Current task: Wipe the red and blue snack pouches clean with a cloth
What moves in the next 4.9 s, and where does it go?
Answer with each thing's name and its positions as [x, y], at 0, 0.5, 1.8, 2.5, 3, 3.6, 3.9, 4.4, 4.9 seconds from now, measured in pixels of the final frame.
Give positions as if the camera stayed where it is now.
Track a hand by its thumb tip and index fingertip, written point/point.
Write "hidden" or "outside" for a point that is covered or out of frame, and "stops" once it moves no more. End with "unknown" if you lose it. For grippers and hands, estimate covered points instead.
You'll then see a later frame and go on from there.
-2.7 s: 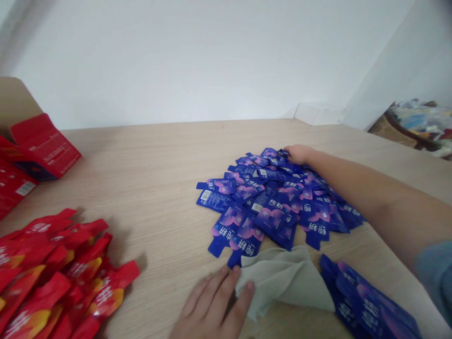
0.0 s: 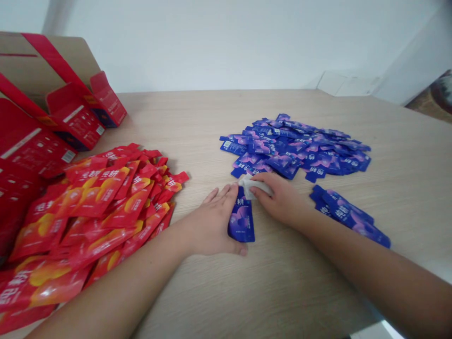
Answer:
pale grey cloth: [254, 186] [243, 215] [246, 204] [261, 181] [262, 182] [252, 227] [258, 214] [260, 199] [254, 208]
blue snack pouch: [242, 218] [245, 212] [244, 218] [245, 197] [245, 203] [252, 225] stops
left hand: [245, 255]/[237, 186] [249, 242]/[240, 179] [247, 230]/[238, 180] [249, 227]/[258, 209] [251, 217]/[240, 190] [259, 257]/[254, 188] [266, 254]/[253, 192] [254, 232]/[247, 193] [254, 234]/[247, 189]
right hand: [252, 189]/[248, 182] [244, 219]/[238, 220] [247, 206]/[240, 206] [263, 182]/[257, 176] [261, 185]/[256, 177] [255, 230]/[248, 228] [254, 216]/[247, 213] [260, 204]/[255, 196] [256, 210]/[251, 208]

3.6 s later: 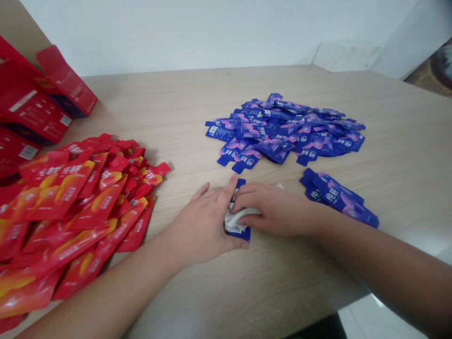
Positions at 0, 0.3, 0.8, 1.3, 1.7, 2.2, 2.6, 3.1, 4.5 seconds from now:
pale grey cloth: [240, 217] [245, 202] [246, 187] [243, 196] [250, 178] [240, 217] [246, 183] [260, 173] [285, 211]
blue snack pouch: [239, 215] [236, 212] [238, 211] [240, 211] [242, 210] [242, 207] [243, 207] [228, 181] [355, 212]
left hand: [246, 246]/[240, 176] [253, 243]/[239, 181] [242, 222]/[234, 181] [242, 223]/[233, 177] [245, 251]/[236, 182] [245, 237]/[235, 174] [244, 232]/[236, 177] [213, 185]/[224, 175] [252, 230]/[253, 199]
right hand: [241, 220]/[234, 218] [242, 206]/[234, 202] [246, 193]/[241, 185] [243, 199]/[238, 197] [249, 180]/[246, 178] [240, 218]/[242, 219] [247, 184]/[248, 184] [254, 172]/[250, 167] [319, 201]/[320, 174]

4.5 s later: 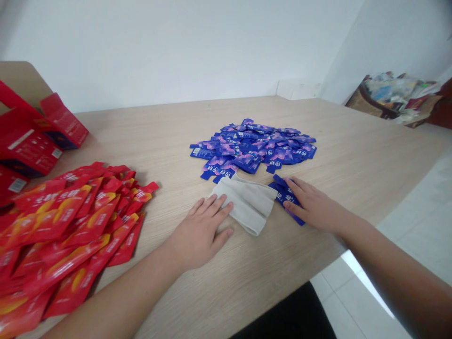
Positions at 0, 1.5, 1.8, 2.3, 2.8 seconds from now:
pale grey cloth: [245, 202] [245, 202] [245, 202] [236, 210] [247, 205]
blue snack pouch: [247, 164] [246, 156] [203, 197] [213, 218] [214, 217]
left hand: [232, 231]/[232, 206] [231, 231]/[231, 202] [203, 194]/[201, 181] [203, 203]/[209, 191] [205, 202]/[208, 191]
right hand: [285, 201]/[285, 179] [246, 153]/[245, 152] [222, 217]/[202, 205] [230, 199]/[229, 182] [244, 177]/[240, 173]

